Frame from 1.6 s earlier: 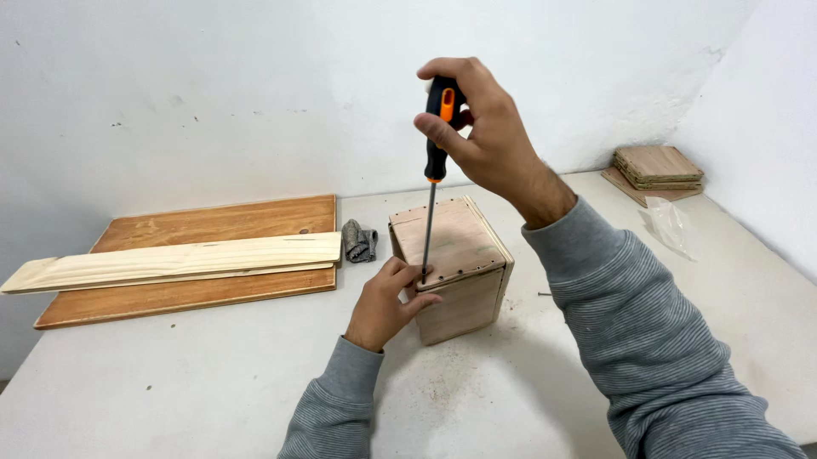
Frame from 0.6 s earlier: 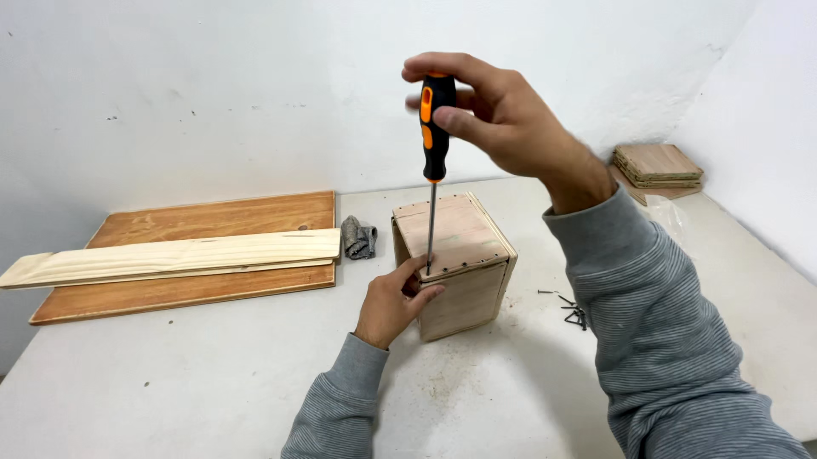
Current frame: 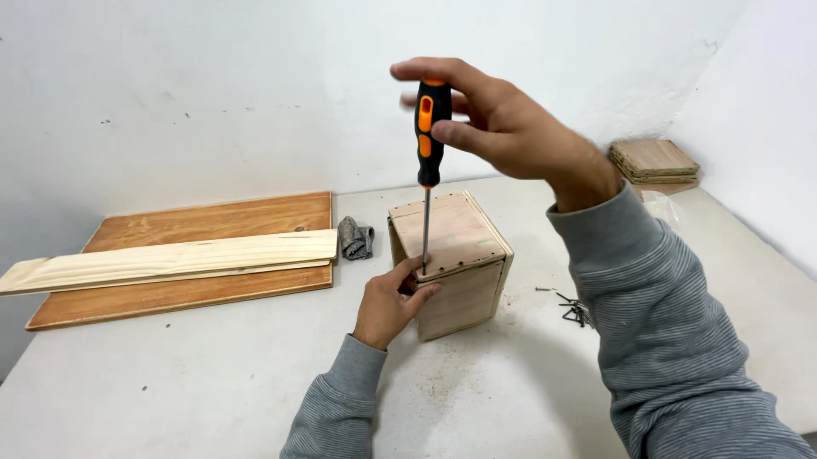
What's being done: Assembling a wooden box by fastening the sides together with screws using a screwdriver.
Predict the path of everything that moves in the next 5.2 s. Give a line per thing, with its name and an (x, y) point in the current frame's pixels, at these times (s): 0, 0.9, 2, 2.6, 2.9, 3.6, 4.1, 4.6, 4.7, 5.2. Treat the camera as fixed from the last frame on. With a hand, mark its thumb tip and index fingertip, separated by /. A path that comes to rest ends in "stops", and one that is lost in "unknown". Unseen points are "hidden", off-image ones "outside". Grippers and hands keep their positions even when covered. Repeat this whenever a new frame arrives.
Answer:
right hand: (429, 125)/(407, 77) (428, 127)/(396, 77) (423, 134)/(395, 74) (425, 133)/(398, 74) (437, 107)/(405, 61) (408, 144)/(391, 85) (407, 132)/(417, 92) (430, 122)/(403, 79) (423, 129)/(405, 83) (414, 134)/(407, 84)

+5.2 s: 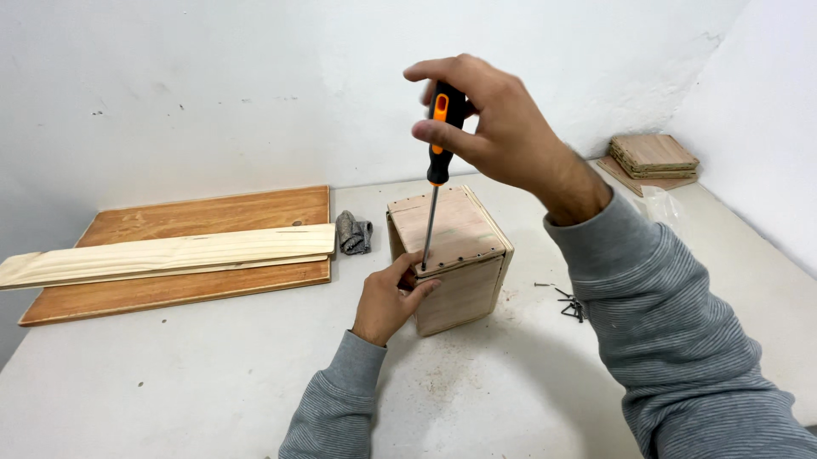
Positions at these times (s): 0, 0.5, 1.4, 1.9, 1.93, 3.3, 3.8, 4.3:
black and orange screwdriver: (439, 166) (430, 172) (435, 171) (442, 170) (444, 168) (441, 174) (555, 171) (536, 258)
small dark screw: (423, 266) (424, 267) (423, 266) (424, 267) (424, 266) (424, 268) (450, 184) (450, 184)
left hand: (437, 285)/(426, 256) (437, 284)/(425, 258) (436, 284)/(424, 255) (437, 284)/(425, 256) (437, 284)/(425, 256) (438, 286)/(427, 257) (438, 285)/(419, 246) (415, 260)/(428, 260)
right hand: (415, 128)/(409, 77) (434, 128)/(403, 73) (440, 130)/(404, 78) (408, 129)/(424, 96) (413, 128)/(422, 102) (426, 138)/(428, 103) (608, 118)/(619, 134) (552, 272)/(562, 264)

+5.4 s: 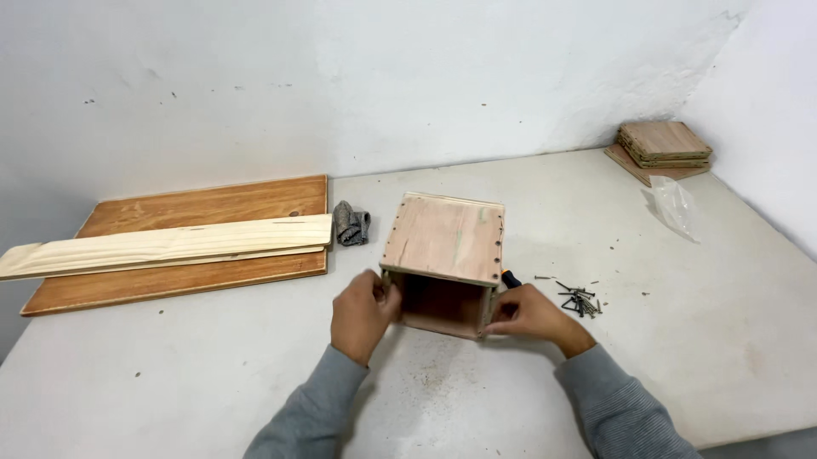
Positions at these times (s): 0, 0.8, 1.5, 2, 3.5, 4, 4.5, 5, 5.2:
wooden box: (443, 261) (441, 250) (428, 243) stops
small dark screw: hidden hidden hidden hidden hidden hidden hidden (559, 278) (544, 268)
left hand: (393, 290)/(383, 294) (393, 255)/(367, 217) (424, 264)/(419, 243) (423, 260)/(419, 242) (419, 268)/(403, 257) stops
right hand: (482, 337)/(492, 328) (491, 255)/(496, 254) (473, 233)/(455, 230) (476, 235)/(457, 230) (569, 292)/(569, 285) (571, 290)/(570, 286) (565, 302)/(563, 296) (561, 283)/(563, 281) (549, 271)/(548, 266)

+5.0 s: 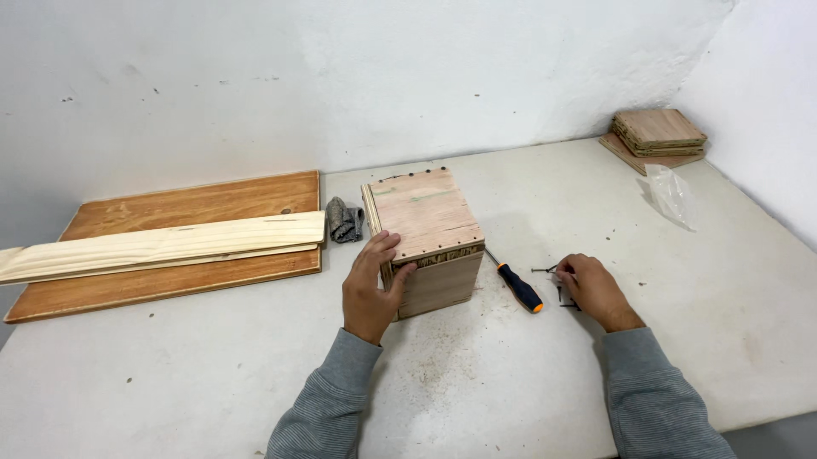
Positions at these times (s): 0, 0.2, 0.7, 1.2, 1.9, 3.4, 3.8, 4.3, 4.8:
black and orange screwdriver: (511, 278) (511, 278) hidden hidden hidden hidden hidden (511, 274) (521, 257)
small dark screw: (557, 270) (542, 261) (405, 245) (404, 245) (402, 252) (403, 247) (408, 251) stops
left hand: (415, 262)/(398, 252) (414, 261)/(397, 251) (418, 263)/(402, 251) (415, 262)/(401, 251) (415, 262)/(402, 251) (400, 269)/(404, 252) (406, 266)/(405, 247) (411, 252)/(409, 246) (407, 250)/(405, 248)
right hand: (559, 275)/(560, 273) (547, 264)/(546, 259) (408, 247)/(408, 238) (398, 258)/(397, 243) (408, 255)/(406, 249) (403, 254)/(412, 246) (448, 231)/(452, 217) (516, 294)/(521, 273) (528, 271)/(538, 254)

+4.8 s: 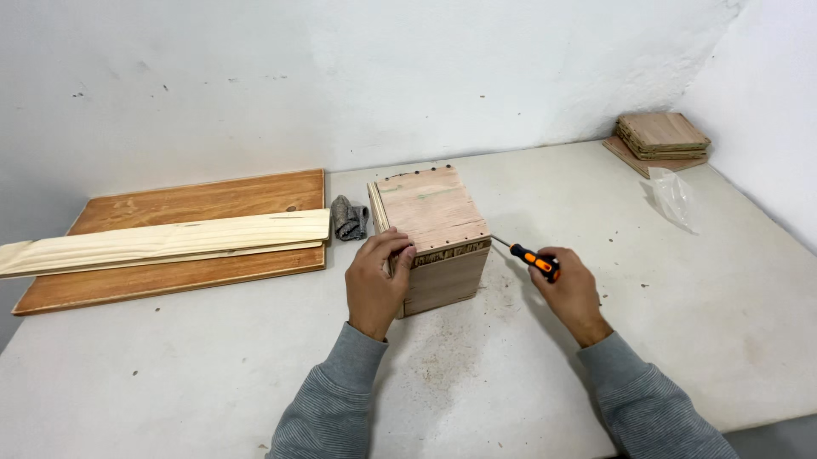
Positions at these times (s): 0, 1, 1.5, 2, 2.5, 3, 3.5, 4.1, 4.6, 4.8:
black and orange screwdriver: (525, 255) (569, 233) (558, 249) (556, 256) (558, 260) (557, 264) stops
right hand: (531, 270)/(541, 254) (561, 212)/(587, 180) (548, 229)/(572, 198) (546, 236)/(570, 208) (548, 242)/(572, 213) (545, 246)/(569, 216) stops

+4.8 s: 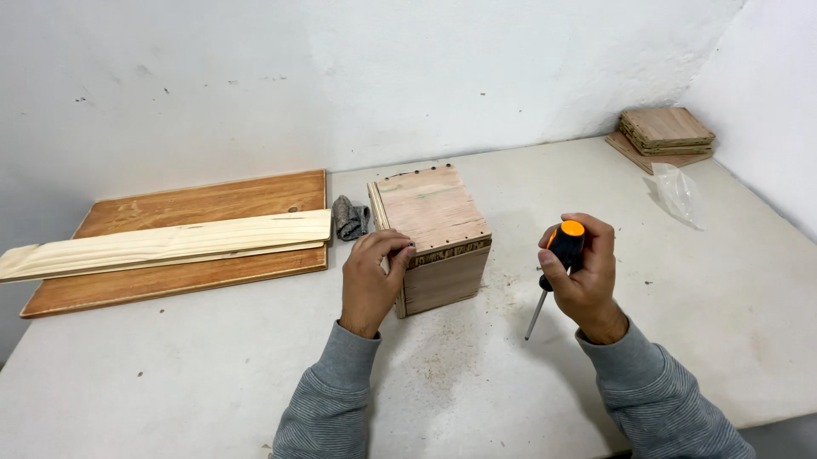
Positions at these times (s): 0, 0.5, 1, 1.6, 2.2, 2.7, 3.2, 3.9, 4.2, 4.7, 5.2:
black and orange screwdriver: (555, 265) (545, 224) (507, 166) (437, 133) (412, 153) (432, 156) (431, 151) (430, 155) (445, 152) (427, 149) (421, 152)
left hand: (411, 248)/(411, 246) (412, 250)/(410, 246) (412, 252)/(412, 242) (410, 251)/(409, 246) (408, 251)/(408, 245) (418, 252)/(410, 243) (411, 250)/(409, 239) (419, 264)/(406, 234) stops
right hand: (543, 250)/(566, 219) (537, 201)/(570, 151) (502, 130)/(539, 80) (426, 83)/(450, 35) (379, 110)/(399, 62) (404, 111)/(441, 67) (396, 115)/(426, 70) (419, 133)/(416, 77) (423, 109)/(449, 80) (426, 100)/(408, 55) (429, 112)/(396, 47)

